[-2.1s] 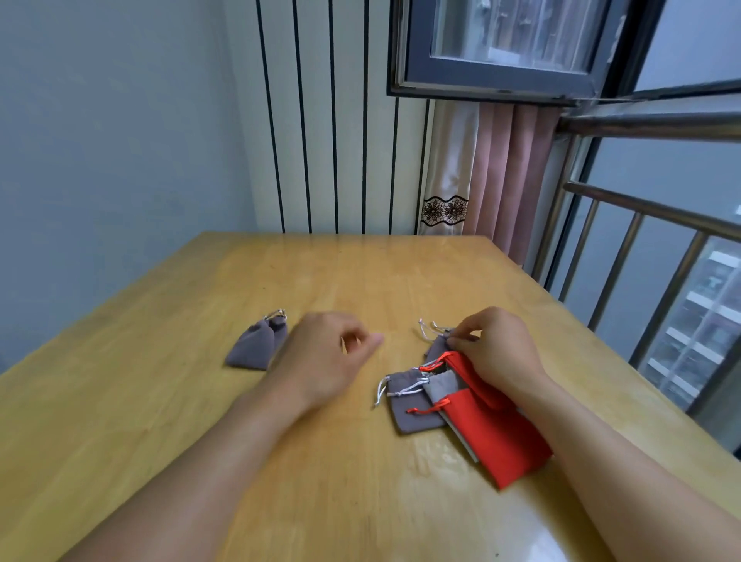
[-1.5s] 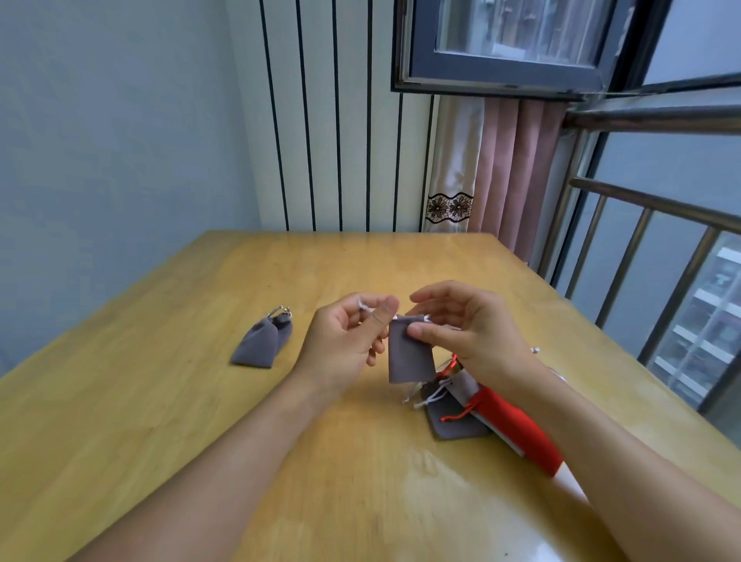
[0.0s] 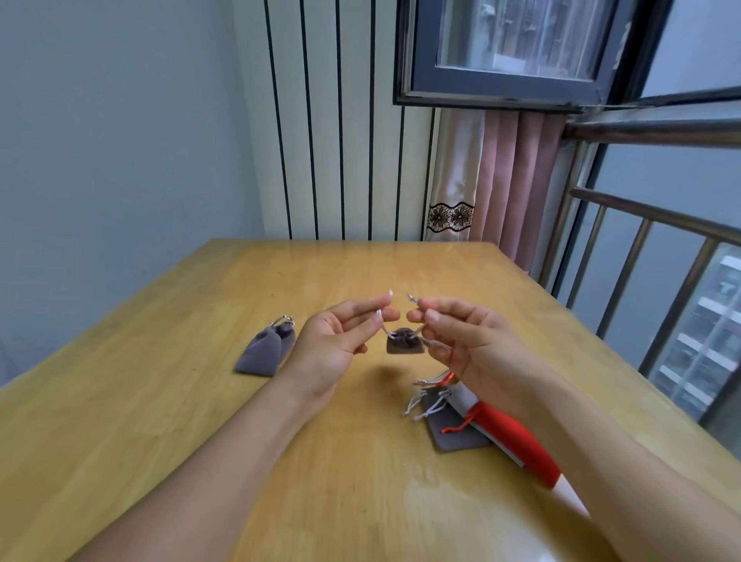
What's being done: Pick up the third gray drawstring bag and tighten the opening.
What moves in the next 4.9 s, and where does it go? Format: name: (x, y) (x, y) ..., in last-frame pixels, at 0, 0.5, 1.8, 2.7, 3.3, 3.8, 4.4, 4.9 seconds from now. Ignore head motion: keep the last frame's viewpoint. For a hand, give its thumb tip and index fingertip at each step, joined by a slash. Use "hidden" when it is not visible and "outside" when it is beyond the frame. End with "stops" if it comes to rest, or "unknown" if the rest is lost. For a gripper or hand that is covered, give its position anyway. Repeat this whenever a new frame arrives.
small gray drawstring bag: (404, 342) (425, 379) (402, 389) (393, 372) (405, 351) (411, 380) (410, 377) (402, 361)
left hand: (382, 317)/(388, 295) (412, 334)/(421, 344) (414, 348)/(417, 339) (392, 316)/(404, 321) (360, 296)/(360, 307) (387, 354)/(397, 345) (392, 340)/(386, 357) (404, 313)/(411, 332)
right hand: (426, 315)/(412, 307) (413, 326)/(409, 321) (399, 359)/(408, 347) (416, 330)/(405, 321) (444, 289)/(450, 312) (402, 361)/(411, 345) (405, 350)/(417, 364) (415, 321)/(431, 353)

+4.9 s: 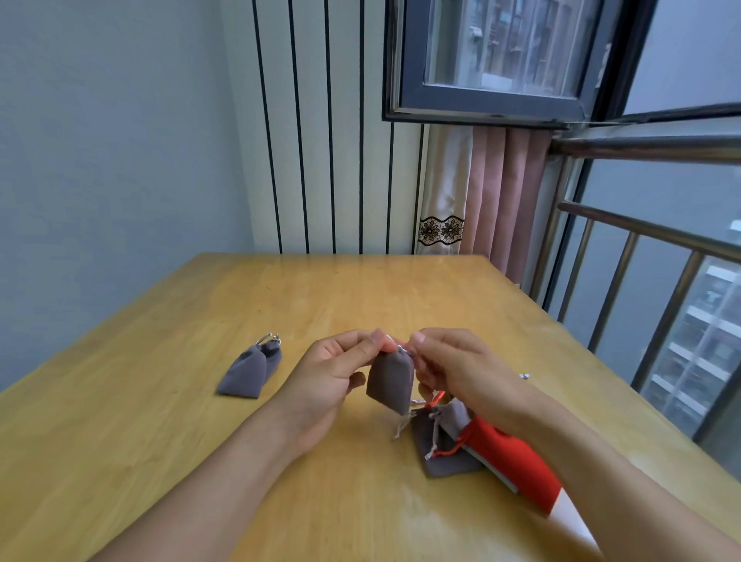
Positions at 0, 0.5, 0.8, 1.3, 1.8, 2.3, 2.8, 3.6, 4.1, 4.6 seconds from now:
small gray drawstring bag: (390, 381) (389, 390) (385, 395) (390, 425) (379, 402) (375, 401) (389, 424) (385, 395) stops
left hand: (391, 332)/(399, 351) (381, 339)/(402, 354) (387, 343)/(406, 356) (397, 375)/(414, 387) (397, 357)/(415, 361) (398, 358)/(398, 348) (412, 380)/(412, 333) (398, 351)/(399, 344) stops
right hand: (403, 340)/(420, 372) (406, 349)/(408, 369) (408, 342)/(408, 354) (403, 373)/(413, 379) (412, 347)/(410, 364) (420, 363)/(420, 364) (409, 363)/(412, 357) (405, 357)/(402, 356) (393, 364)/(386, 359) (395, 367)/(387, 360)

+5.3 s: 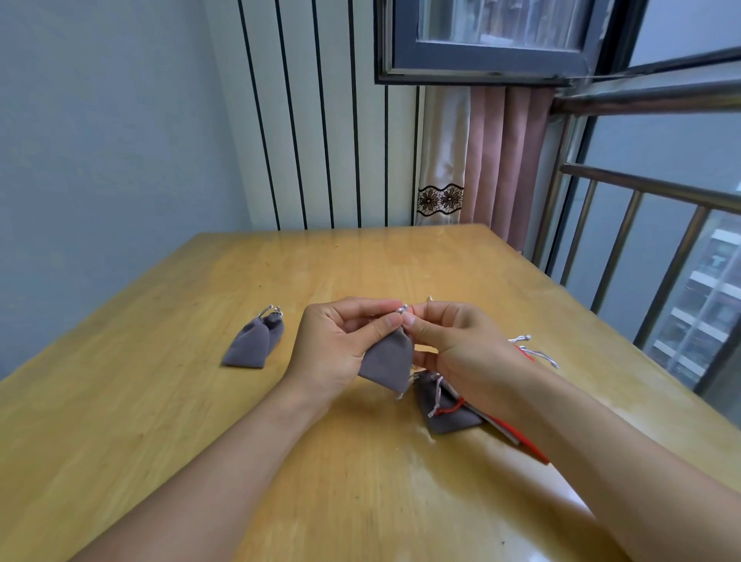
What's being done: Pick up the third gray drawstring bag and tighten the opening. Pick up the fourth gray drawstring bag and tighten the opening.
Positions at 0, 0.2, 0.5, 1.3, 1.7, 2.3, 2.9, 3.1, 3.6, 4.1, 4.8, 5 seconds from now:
small gray drawstring bag: (389, 360) (392, 363) (387, 364) (398, 343) (384, 328) (379, 338) (241, 338) (204, 338) stops
small gray drawstring bag: hidden hidden hidden hidden hidden hidden (420, 334) (416, 347) (379, 344) (402, 338) (389, 308) (387, 292)
left hand: (401, 317)/(401, 305) (404, 328)/(404, 304) (399, 321)/(405, 307) (382, 303)/(386, 283) (362, 289)/(371, 279) (388, 308)/(393, 320) (287, 319)/(269, 291) (327, 326)/(316, 291) (372, 311)/(378, 313) (369, 300)/(373, 332) (341, 269)/(346, 292) (345, 269)/(350, 293)
right hand: (400, 315)/(393, 328) (402, 312)/(389, 332) (401, 307)/(395, 323) (413, 298)/(410, 314) (425, 290)/(420, 310) (416, 296)/(411, 312) (426, 325)/(434, 318) (434, 333)/(444, 334) (404, 316)/(402, 318) (415, 293)/(414, 311) (435, 271)/(445, 287) (428, 271)/(446, 292)

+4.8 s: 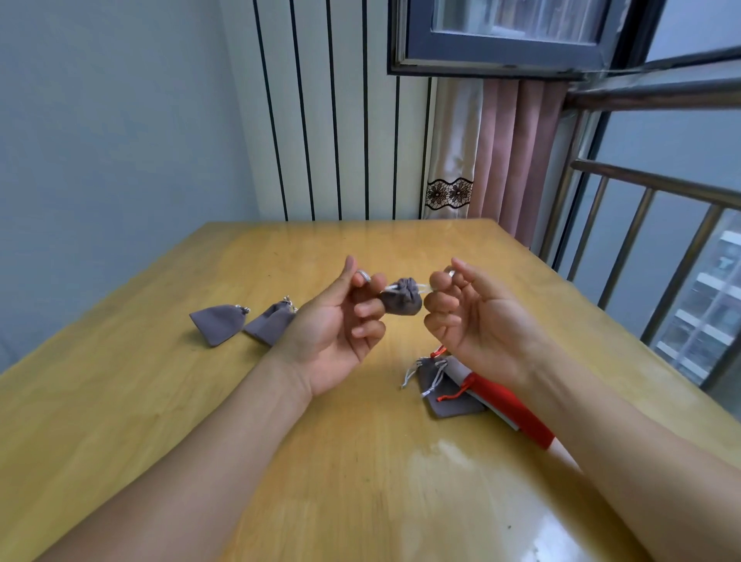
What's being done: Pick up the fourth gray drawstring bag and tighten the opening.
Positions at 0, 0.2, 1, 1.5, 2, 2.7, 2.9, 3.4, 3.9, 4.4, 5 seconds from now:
small gray drawstring bag: (401, 298) (398, 283) (391, 354) (429, 371) (419, 354) (411, 356) (406, 358) (428, 359) (428, 319) (408, 316) (400, 304)
left hand: (354, 258)/(359, 281) (358, 258)/(362, 282) (394, 287)/(410, 287) (421, 314)/(426, 335) (400, 301)/(413, 310) (402, 306)/(403, 298) (401, 305)/(404, 296) (413, 304)/(417, 298) (385, 281)/(398, 288) (370, 273)/(377, 279) (372, 291)/(384, 299)
right hand: (447, 262)/(457, 278) (440, 262)/(458, 284) (417, 288)/(402, 290) (413, 300)/(406, 306) (416, 296)/(411, 301) (402, 320)/(410, 308) (402, 315)/(399, 313) (420, 305)/(403, 303) (432, 276)/(428, 261) (428, 282)/(416, 255) (401, 320)/(403, 305)

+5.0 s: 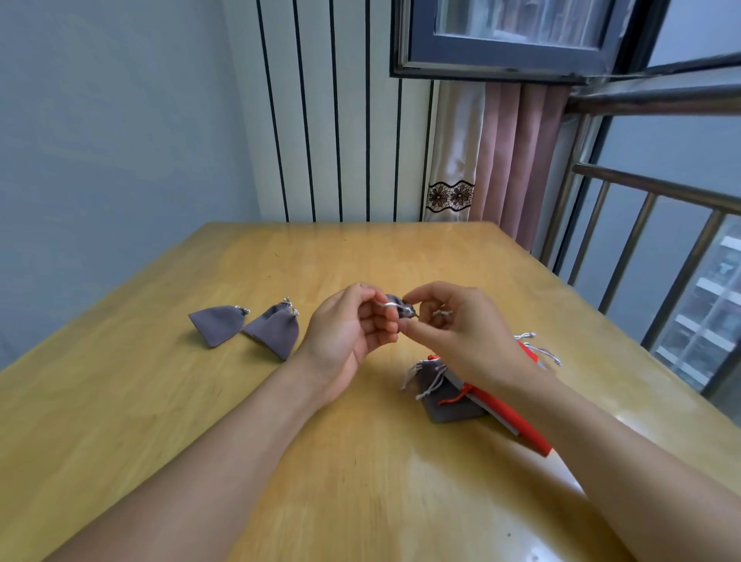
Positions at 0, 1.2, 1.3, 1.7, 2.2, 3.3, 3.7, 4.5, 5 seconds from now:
small gray drawstring bag: (401, 307) (378, 334) (378, 331) (376, 335) (377, 352) (378, 349) (376, 348) (414, 358) (405, 358)
left hand: (372, 293)/(385, 302) (388, 291)/(405, 307) (388, 292)/(407, 308) (388, 293)/(406, 311) (402, 313)/(408, 334) (402, 317)/(406, 324) (401, 315)/(393, 299) (418, 323)/(409, 290) (411, 313)/(416, 309)
right hand: (401, 323)/(404, 308) (404, 319)/(404, 331) (406, 314)/(411, 330) (402, 309)/(408, 301) (406, 326)/(414, 329) (405, 323)/(414, 318) (414, 314)/(413, 306) (419, 312)/(412, 305) (415, 315)/(418, 324)

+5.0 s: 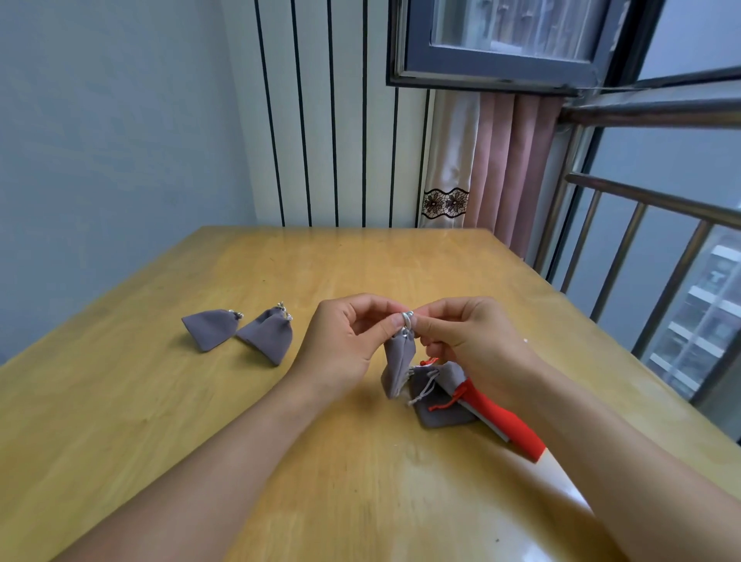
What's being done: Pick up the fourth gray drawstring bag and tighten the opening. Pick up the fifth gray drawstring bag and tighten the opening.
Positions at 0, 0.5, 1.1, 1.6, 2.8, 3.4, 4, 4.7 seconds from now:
small gray drawstring bag: (397, 364) (406, 360) (409, 361) (417, 362) (399, 330) (299, 318) (290, 324) (290, 324)
small gray drawstring bag: (440, 401) (440, 401) (440, 401) (440, 401) (440, 401) (440, 398) (407, 361) (406, 333)
left hand: (403, 318)/(408, 314) (398, 314)/(400, 308) (401, 317)/(406, 308) (408, 321)/(412, 308) (410, 330)/(394, 302) (305, 321)/(281, 290) (402, 328)/(410, 322) (375, 300)/(380, 325)
right hand: (407, 321)/(410, 329) (403, 321)/(397, 327) (406, 321)/(401, 335) (406, 316)/(414, 326) (423, 291)/(413, 306) (422, 386)/(416, 366) (407, 318)/(399, 302) (432, 286)/(439, 325)

